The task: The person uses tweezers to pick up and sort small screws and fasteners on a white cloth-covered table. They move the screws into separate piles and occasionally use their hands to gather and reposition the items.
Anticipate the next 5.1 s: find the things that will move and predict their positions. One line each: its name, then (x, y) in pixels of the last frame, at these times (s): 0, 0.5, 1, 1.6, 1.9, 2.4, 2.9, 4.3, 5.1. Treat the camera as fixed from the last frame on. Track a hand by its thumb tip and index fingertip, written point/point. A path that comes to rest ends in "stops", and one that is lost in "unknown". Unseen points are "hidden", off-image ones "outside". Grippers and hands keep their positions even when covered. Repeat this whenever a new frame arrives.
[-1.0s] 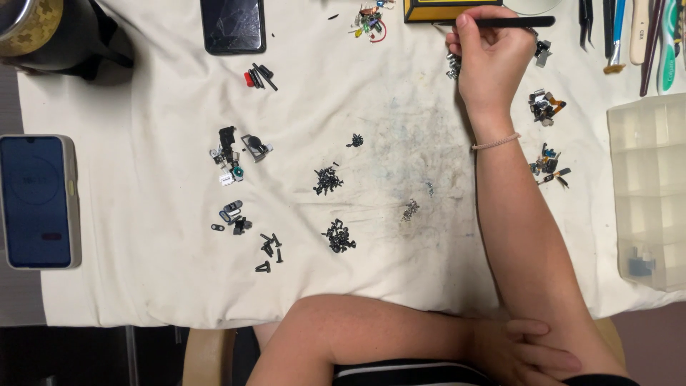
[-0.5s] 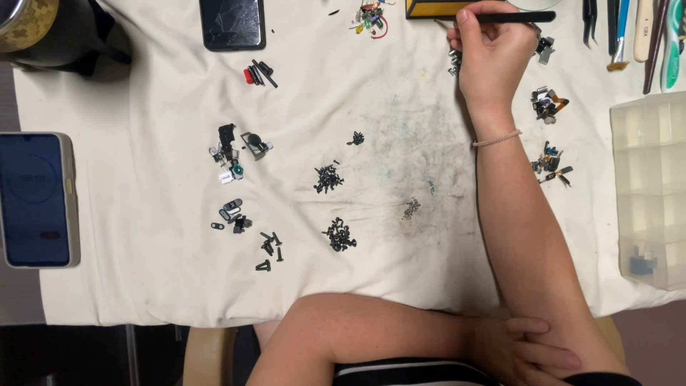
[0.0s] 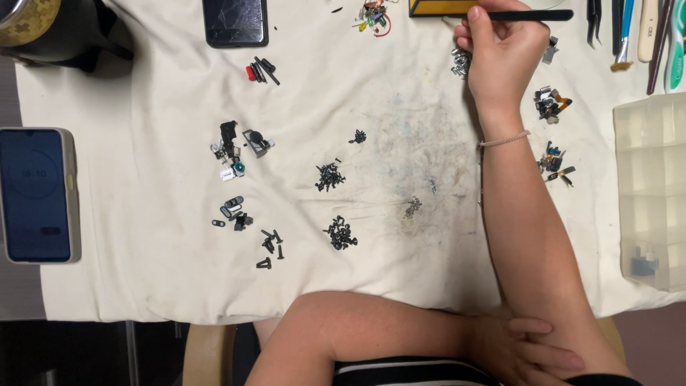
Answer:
black tweezers: (512, 15) (465, 128) (423, 135) (528, 171) (680, 259) (605, 222) (600, 213) (581, 215) (581, 215)
left hand: (556, 378)/outside outside outside outside (518, 333)/(564, 352) (464, 318)/(511, 294) (441, 295)/(467, 262) (282, 269)/(222, 234) (262, 269)/(269, 254)
right hand: (477, 5)/(476, 7) (419, 130)/(418, 131) (389, 135)/(388, 135) (493, 154)/(494, 143) (637, 235)/(648, 239) (584, 225)/(592, 226) (588, 218)/(609, 215) (337, 225)/(325, 225) (283, 236)/(279, 231)

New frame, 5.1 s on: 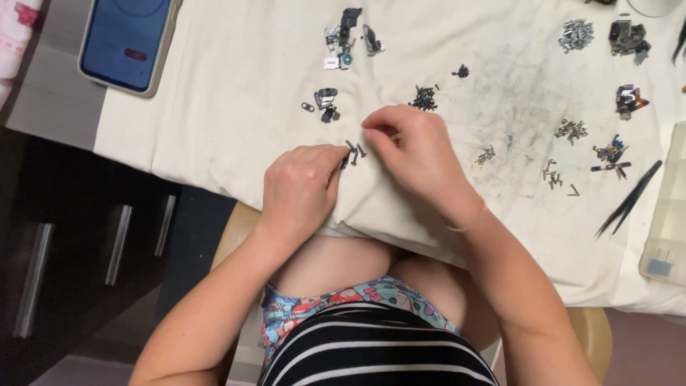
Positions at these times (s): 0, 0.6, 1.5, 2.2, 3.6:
pile of short black screws: (424, 98) (419, 104) (424, 116) hidden hidden
left hand: (336, 163)/(346, 152) (401, 106)/(409, 101) (394, 109)/(428, 114) (435, 96)/(451, 89) (433, 114)/(425, 120)
right hand: (371, 134)/(364, 131) (433, 93)/(426, 94) (508, 81)/(504, 80) (452, 68)/(454, 74) (478, 117)/(468, 124)

